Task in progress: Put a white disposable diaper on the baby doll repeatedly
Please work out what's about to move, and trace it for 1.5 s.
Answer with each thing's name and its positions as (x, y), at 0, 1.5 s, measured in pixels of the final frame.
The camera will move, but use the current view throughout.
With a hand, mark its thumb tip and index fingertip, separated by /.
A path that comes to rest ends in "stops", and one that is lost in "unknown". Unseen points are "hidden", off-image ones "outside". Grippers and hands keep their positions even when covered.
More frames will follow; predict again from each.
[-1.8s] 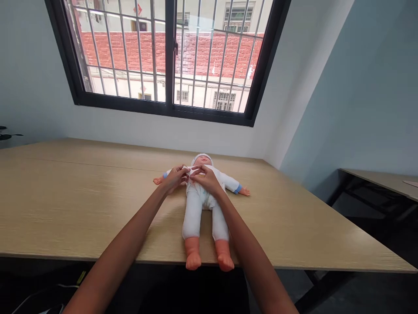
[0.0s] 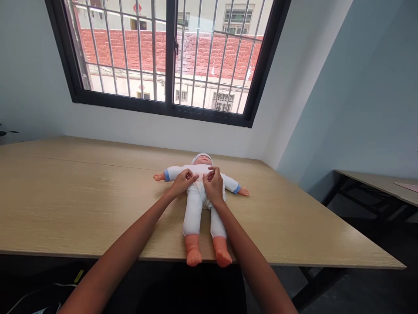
baby doll in white outfit: (203, 193) (216, 190)
white disposable diaper: (202, 187) (217, 183)
left hand: (200, 176)/(192, 180) (192, 161)/(199, 169)
right hand: (206, 176)/(208, 169) (250, 165)/(227, 162)

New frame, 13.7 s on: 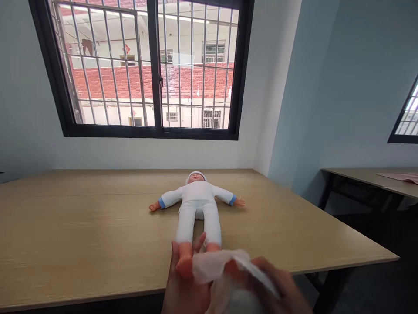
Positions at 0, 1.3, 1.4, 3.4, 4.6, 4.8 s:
baby doll in white outfit: (197, 206) (202, 182) (203, 181) (200, 205) stops
white disposable diaper: (229, 277) (249, 232) (237, 232) hidden (202, 235) (202, 235)
left hand: (180, 239)/(202, 241) (186, 160)/(204, 163) (187, 157)/(205, 160) (193, 232)/(216, 241) (194, 268)/(219, 258) (206, 264)/(215, 255)
right hand: (255, 266)/(250, 273) (241, 266)/(224, 241) (232, 272)/(214, 245) unknown

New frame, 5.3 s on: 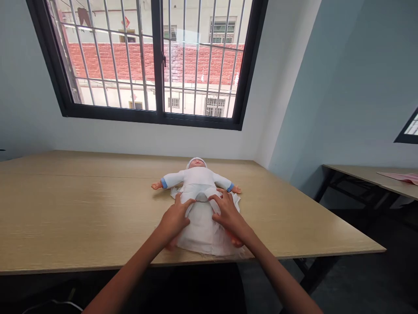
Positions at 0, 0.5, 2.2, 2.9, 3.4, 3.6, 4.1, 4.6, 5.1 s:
white disposable diaper: (201, 223) (201, 223) (203, 182) stops
left hand: (191, 221)/(198, 202) (186, 220)/(188, 216) (174, 171)/(190, 183) (190, 176)/(189, 178) (190, 179)/(190, 178) (188, 177)/(186, 181) (193, 177)/(185, 185) (193, 178)/(189, 178) (191, 175)/(189, 171)
right hand: (218, 216)/(208, 202) (229, 221)/(211, 220) (219, 179)/(218, 183) (216, 182)/(216, 183) (218, 181)/(224, 181) (220, 181)/(228, 181) (217, 181)/(219, 178) (219, 179)/(224, 175) (219, 179)/(222, 175)

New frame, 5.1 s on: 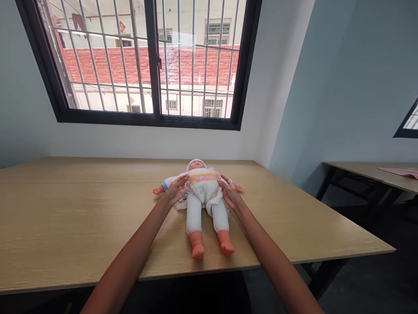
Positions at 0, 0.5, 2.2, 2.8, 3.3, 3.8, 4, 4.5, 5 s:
left hand: (190, 179)/(188, 175) (190, 184)/(188, 176) (186, 177)/(183, 187) (191, 186)/(186, 187) (190, 185)/(184, 182) (185, 180)/(177, 182) (199, 182)/(197, 181) (223, 195)/(222, 201) (225, 203)/(220, 199)
right hand: (219, 182)/(222, 177) (221, 183)/(225, 178) (218, 184)/(221, 184) (219, 185)/(220, 181) (217, 185)/(216, 185) (221, 185)/(221, 183) (224, 204)/(221, 198) (223, 200)/(224, 198) (224, 188)/(227, 188)

